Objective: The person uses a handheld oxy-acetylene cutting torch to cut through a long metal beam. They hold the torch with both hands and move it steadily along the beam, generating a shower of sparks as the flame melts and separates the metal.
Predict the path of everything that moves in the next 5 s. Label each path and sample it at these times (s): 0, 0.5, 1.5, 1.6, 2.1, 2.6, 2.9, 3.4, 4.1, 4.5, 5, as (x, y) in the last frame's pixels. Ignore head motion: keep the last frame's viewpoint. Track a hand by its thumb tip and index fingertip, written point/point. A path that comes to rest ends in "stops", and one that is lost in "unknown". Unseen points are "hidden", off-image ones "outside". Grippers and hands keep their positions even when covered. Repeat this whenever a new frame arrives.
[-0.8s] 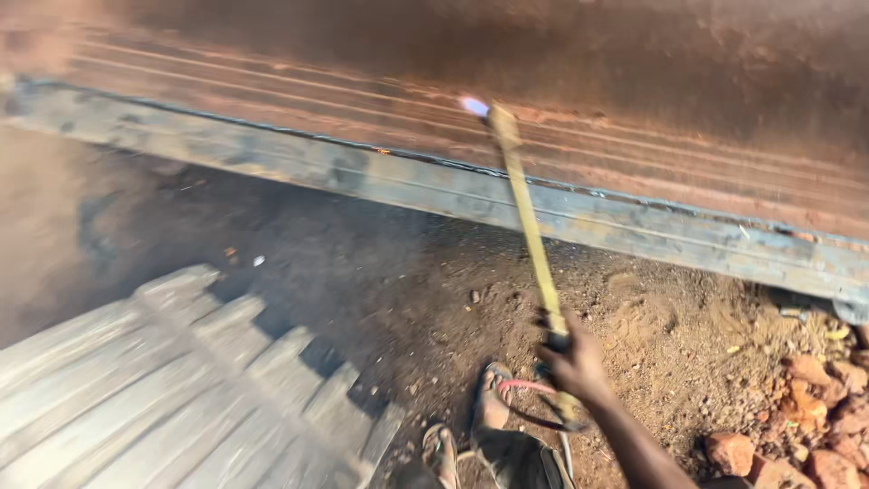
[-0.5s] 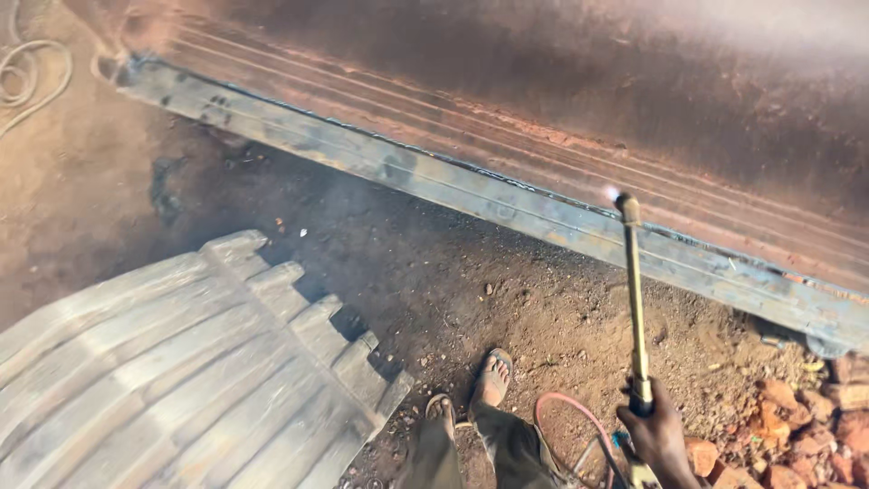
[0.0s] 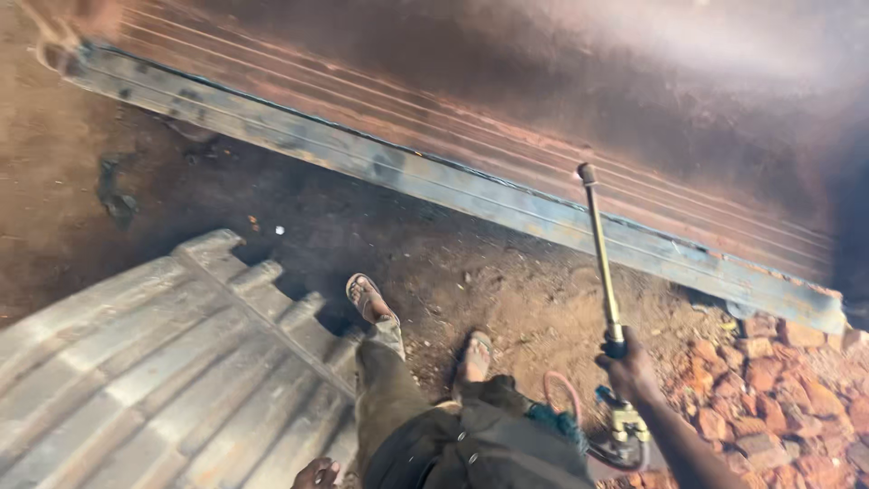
brass cutting torch with hoses: (612, 326) (531, 227) (182, 57) (215, 43) (251, 13) (277, 109) (262, 185) (238, 179) (200, 110) (206, 113) (201, 130)
dark teal rag: (554, 421) (554, 421) (554, 421) (554, 421) (554, 421) (554, 421) (554, 421) (309, 174) hidden hidden hidden
left hand: (350, 445)/(342, 441) (201, 329)/(202, 323) (53, 121)/(66, 127) (62, 104)/(76, 108) (83, 61)/(100, 64) (258, 162)/(270, 160) (344, 189)/(355, 180) (300, 179)/(308, 174) (250, 185)/(256, 190) (183, 180)/(183, 190) (153, 139)/(158, 143)
right hand: (598, 357)/(610, 339) (512, 259)/(525, 248) (164, 82)/(192, 74) (187, 66)/(209, 57) (212, 30)/(241, 31) (243, 104)/(271, 104) (253, 172)/(279, 176) (219, 167)/(249, 170) (171, 97)/(193, 93) (184, 118)/(200, 111) (172, 139)/(199, 128)

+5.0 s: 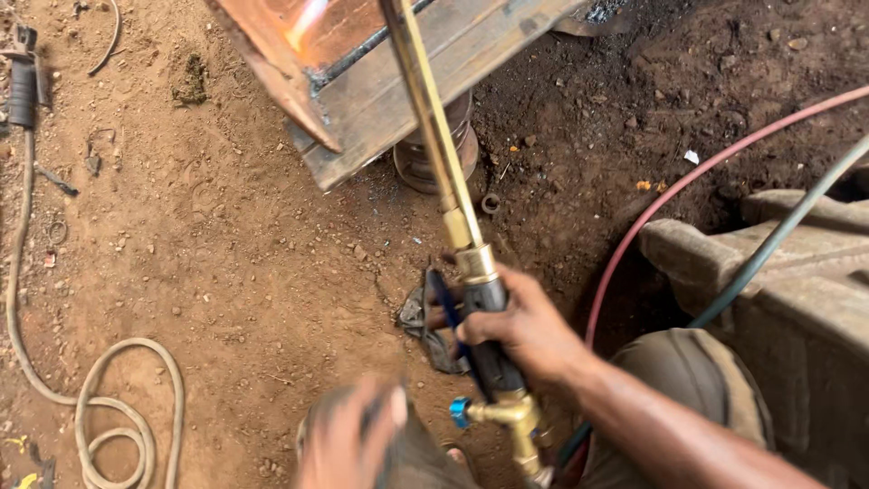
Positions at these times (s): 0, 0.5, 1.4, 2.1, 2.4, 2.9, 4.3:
brass cutting torch with hoses: (474, 262) (446, 266) (459, 247) (457, 244) stops
left hand: (401, 388)/(395, 385) (445, 364)/(429, 348) (451, 201)/(448, 223) (449, 204)/(446, 219) (447, 204)/(444, 220) (445, 201)/(439, 216) (444, 200)/(437, 221)
right hand: (466, 335)/(450, 269) (445, 327)/(433, 295) (451, 301)/(444, 291) stops

